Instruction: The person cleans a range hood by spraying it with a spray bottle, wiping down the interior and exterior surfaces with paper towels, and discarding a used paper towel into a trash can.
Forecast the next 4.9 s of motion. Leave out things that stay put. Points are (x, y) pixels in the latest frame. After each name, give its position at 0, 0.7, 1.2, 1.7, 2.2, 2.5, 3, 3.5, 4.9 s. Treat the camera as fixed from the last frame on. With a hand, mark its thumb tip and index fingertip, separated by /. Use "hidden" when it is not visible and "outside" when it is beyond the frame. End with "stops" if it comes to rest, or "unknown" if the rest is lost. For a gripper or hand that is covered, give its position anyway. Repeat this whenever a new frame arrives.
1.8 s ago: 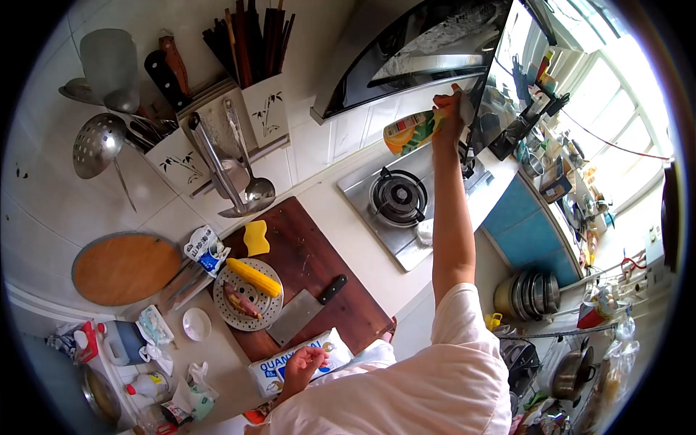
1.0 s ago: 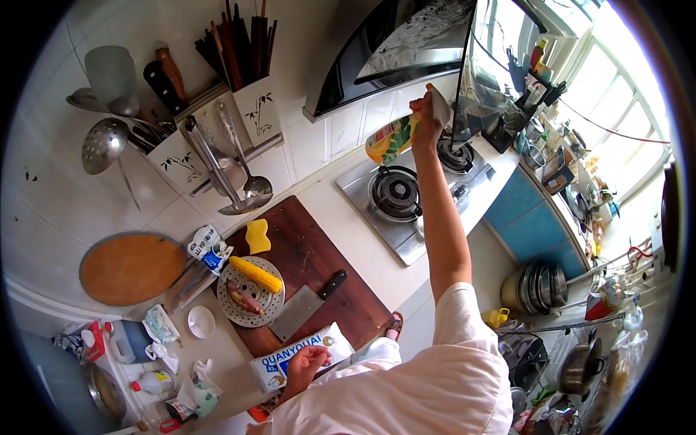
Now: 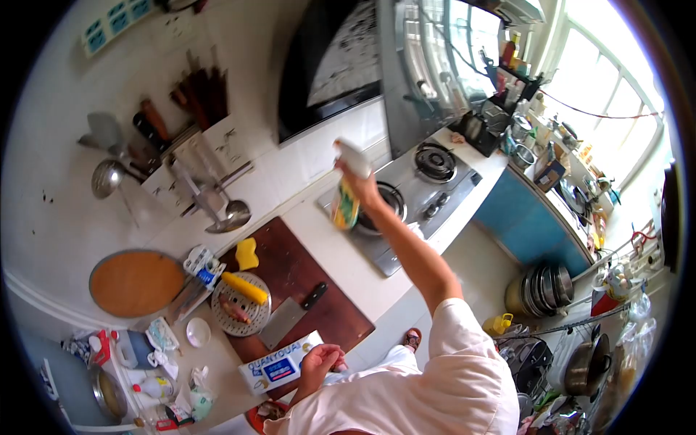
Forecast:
green and yellow spray bottle with white head: (348, 189) (548, 213) (561, 145) (551, 93) (525, 80) (507, 74) (488, 67) (478, 59) (481, 51)
black glass range hood panel: (433, 65) (433, 65) (451, 60) (448, 53) (459, 57) (454, 52) (455, 53) (476, 55) (480, 58)
left hand: (336, 353)/(338, 349) (464, 162)/(446, 151) (461, 110)/(462, 115) (463, 110)/(464, 116) (483, 97)/(480, 97) (486, 97)/(479, 97) (488, 95)/(489, 97) (488, 88)/(486, 89) (486, 88)/(481, 90)
right hand: (336, 160)/(338, 146) (552, 199)/(547, 188) (566, 135)/(555, 125) (553, 81)/(545, 76) (521, 68)/(517, 64) (504, 64)/(501, 62) (486, 63)/(484, 58) (479, 57)/(476, 54) (484, 49)/(479, 46)

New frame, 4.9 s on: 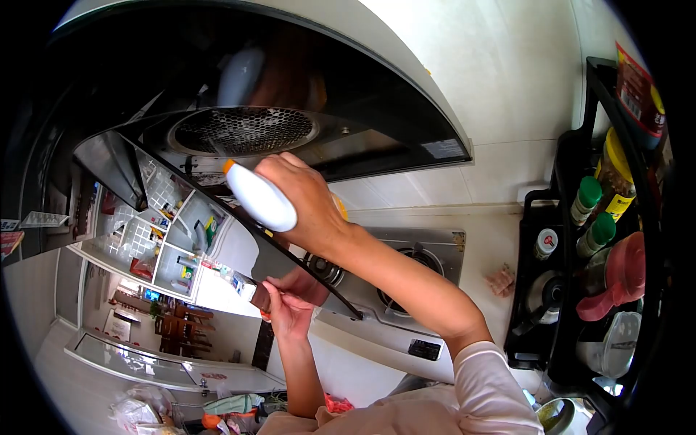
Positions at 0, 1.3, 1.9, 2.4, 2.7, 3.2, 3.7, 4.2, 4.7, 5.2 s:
green and yellow spray bottle with white head: (265, 199) (327, 202) (327, 203) (356, 214) (353, 218) (317, 213) (285, 212) (314, 207) (323, 207) (333, 206)
right hand: (243, 205)/(261, 180) (301, 203)/(322, 188) (302, 203)/(320, 193) (328, 204)/(347, 200) (328, 211)/(347, 205) (295, 221)/(310, 201) (264, 218)/(277, 196) (286, 212)/(305, 192) (296, 208)/(312, 182) (308, 209)/(325, 187)

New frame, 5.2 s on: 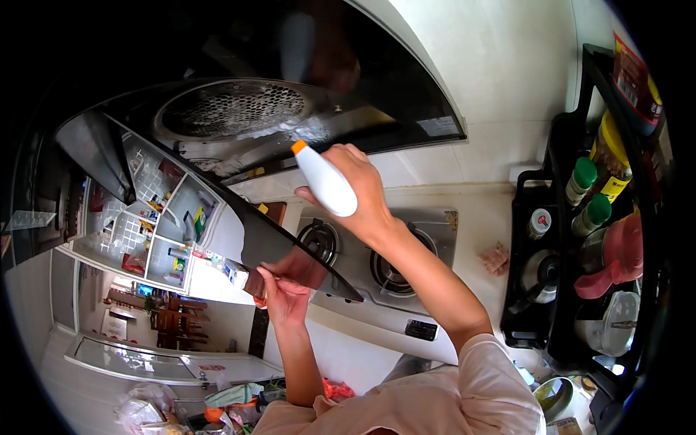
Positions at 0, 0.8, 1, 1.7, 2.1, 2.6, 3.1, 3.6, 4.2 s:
green and yellow spray bottle with white head: (328, 185) (358, 200) (362, 206) (282, 175) (260, 175) (245, 175) (259, 175) (287, 175) (320, 178)
black glass range hood panel: (198, 226) (201, 216) (203, 216) (204, 225) (188, 230) (197, 248) (195, 251) (189, 249) (194, 244)
right hand: (302, 189)/(320, 166) (334, 199)/(354, 192) (339, 206)/(356, 194) (255, 186)/(278, 168) (234, 185)/(251, 160) (232, 184)/(241, 159) (240, 184)/(254, 162) (261, 182)/(278, 165) (290, 185)/(306, 167)

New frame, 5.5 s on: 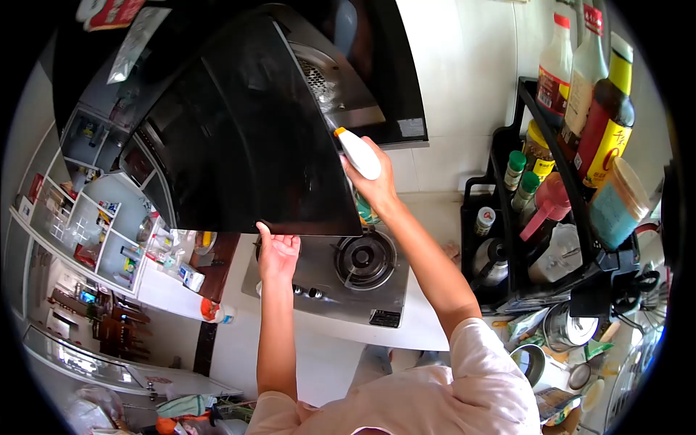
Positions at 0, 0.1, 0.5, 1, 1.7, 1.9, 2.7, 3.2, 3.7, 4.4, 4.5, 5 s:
green and yellow spray bottle with white head: (363, 170) (367, 168) (396, 232) (290, 315) (229, 345) (211, 332) (184, 294) (192, 275) (211, 256) (220, 260) (219, 259) (210, 257)
black glass range hood panel: (241, 147) (249, 141) (151, 195) stops
left hand: (255, 224)/(276, 221) (255, 225)/(276, 220) (260, 253)/(280, 241) (284, 334)/(284, 302) (248, 247)/(248, 238) (259, 232)/(260, 221) (270, 219)/(274, 218) (260, 224)/(259, 213) (195, 286)/(197, 281) (182, 287)/(185, 269) (185, 289)/(190, 274) (191, 276)/(195, 267)
right hand: (337, 157)/(354, 154) (345, 156)/(352, 145) (377, 205)/(386, 190) (286, 304)/(295, 296) (237, 342)/(247, 338) (218, 330)/(233, 330) (194, 297)/(204, 300) (199, 274)/(208, 272) (207, 253)/(211, 246) (220, 284)/(223, 275) (216, 288)/(218, 280) (209, 282)/(211, 279)

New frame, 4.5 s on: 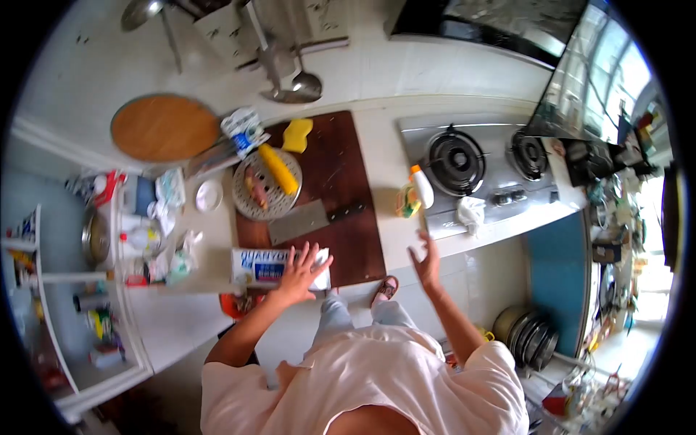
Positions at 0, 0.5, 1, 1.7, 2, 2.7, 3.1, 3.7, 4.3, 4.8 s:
green and yellow spray bottle with white head: (413, 195) (410, 195) (410, 195) (414, 194) (436, 179) (512, 30) (533, 5) (536, 23) (523, 37) (520, 48)
white and blue pack of paper towels: (281, 269) (269, 254) (265, 257) (271, 254) (288, 252) (300, 243) (299, 242) (300, 246) (297, 251) (294, 252)
left hand: (313, 297)/(331, 258) (302, 266)/(301, 244) stops
right hand: (410, 249)/(420, 233) (417, 244)/(425, 235) (423, 220)/(446, 201) (404, 195)/(410, 178) (432, 171)/(441, 156) (529, 12)/(561, 12) unknown

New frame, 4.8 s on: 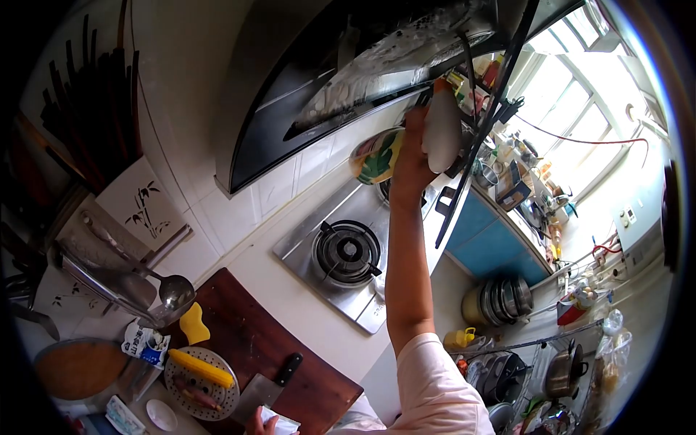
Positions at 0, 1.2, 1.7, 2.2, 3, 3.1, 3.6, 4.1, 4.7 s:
green and yellow spray bottle with white head: (398, 150) (394, 170) (384, 173) (391, 167) (389, 156) (386, 154) (382, 175) (375, 154) (375, 168)
white and blue pack of paper towels: (274, 424) outside outside outside outside outside outside stops
right hand: (408, 110)/(428, 94) (396, 139)/(401, 133) (382, 143)/(385, 141) (395, 131)/(397, 127) (385, 108)/(394, 101) (385, 109)/(392, 103) (398, 111)/(414, 91) (417, 97)/(427, 84) (404, 117)/(413, 105)

